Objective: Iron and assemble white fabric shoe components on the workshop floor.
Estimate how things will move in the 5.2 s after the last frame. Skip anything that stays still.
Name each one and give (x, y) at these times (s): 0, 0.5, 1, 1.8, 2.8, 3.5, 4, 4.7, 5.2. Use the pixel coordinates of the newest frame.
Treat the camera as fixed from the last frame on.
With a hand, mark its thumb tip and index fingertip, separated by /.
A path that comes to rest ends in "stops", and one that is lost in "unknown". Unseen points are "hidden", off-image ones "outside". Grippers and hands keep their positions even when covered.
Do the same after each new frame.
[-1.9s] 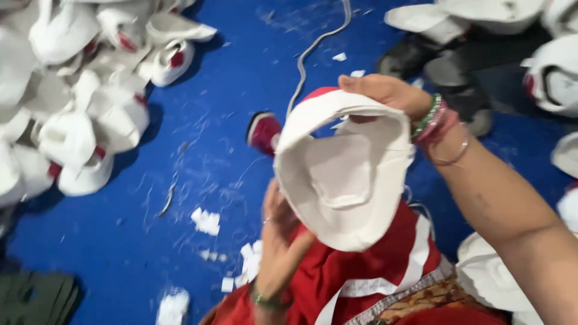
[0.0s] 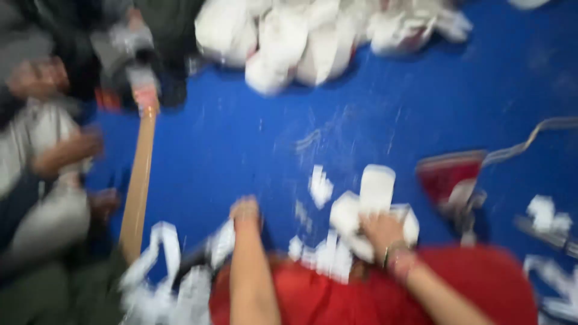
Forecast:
red and white electric iron: (452, 183) (452, 183) (452, 183) (452, 183) (452, 183) (449, 158) (443, 159) (439, 139) (434, 160)
white fabric shoe upper: (374, 217) (377, 206) (380, 196) (389, 213) (393, 211) (395, 212) (398, 207) stops
small white label: hidden hidden (297, 161) (394, 170) (400, 169) hidden hidden hidden hidden

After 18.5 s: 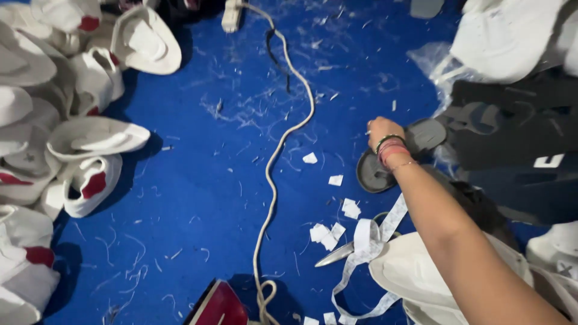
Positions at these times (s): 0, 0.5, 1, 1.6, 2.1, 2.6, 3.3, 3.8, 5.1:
small white label: hidden (359, 130) outside outside outside outside outside outside hidden
right hand: (371, 137)/(369, 129) (359, 130)/(360, 127) outside outside outside outside outside outside outside

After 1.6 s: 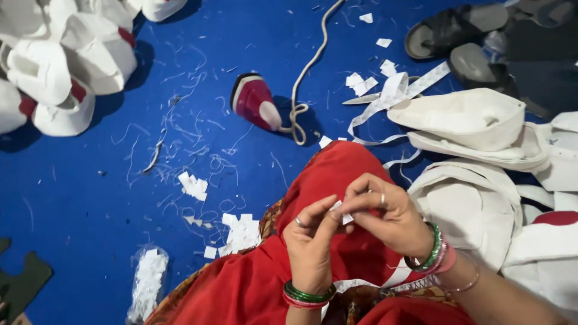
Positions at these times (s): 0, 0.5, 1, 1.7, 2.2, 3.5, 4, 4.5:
white fabric shoe upper: (461, 118) (461, 118) (461, 118) (461, 118) (461, 118) (461, 118) (451, 120) (464, 100)
small white label: (343, 211) (355, 200) (351, 197) (340, 207) (335, 205) hidden hidden hidden
left hand: (334, 212)/(334, 198) (330, 212)/(330, 203) (336, 213)/(330, 196) (330, 211)/(326, 196) (322, 215)/(318, 202) unknown
right hand: (353, 214)/(343, 209) (367, 198)/(360, 185) (368, 190)/(351, 181) (351, 207)/(343, 178) (349, 201)/(345, 192) (339, 178)/(333, 176) (464, 129)/(477, 124) (484, 113)/(483, 92)

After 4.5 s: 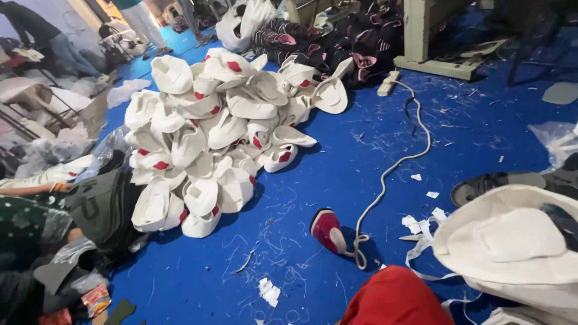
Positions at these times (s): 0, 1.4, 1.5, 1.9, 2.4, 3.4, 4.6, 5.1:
white fabric shoe upper: (510, 242) (317, 305) (320, 301) (311, 299) (325, 315) (336, 321) (330, 324) outside
left hand: (222, 306)/(152, 266) (313, 292)/(313, 297) (309, 286)/(307, 290) outside outside (319, 276)/(318, 273) outside outside
right hand: (536, 257)/(531, 237) (334, 311)/(319, 304) (333, 321)/(318, 309) (314, 323)/(302, 310) outside outside/(327, 279) outside/(325, 279) outside/(326, 283)

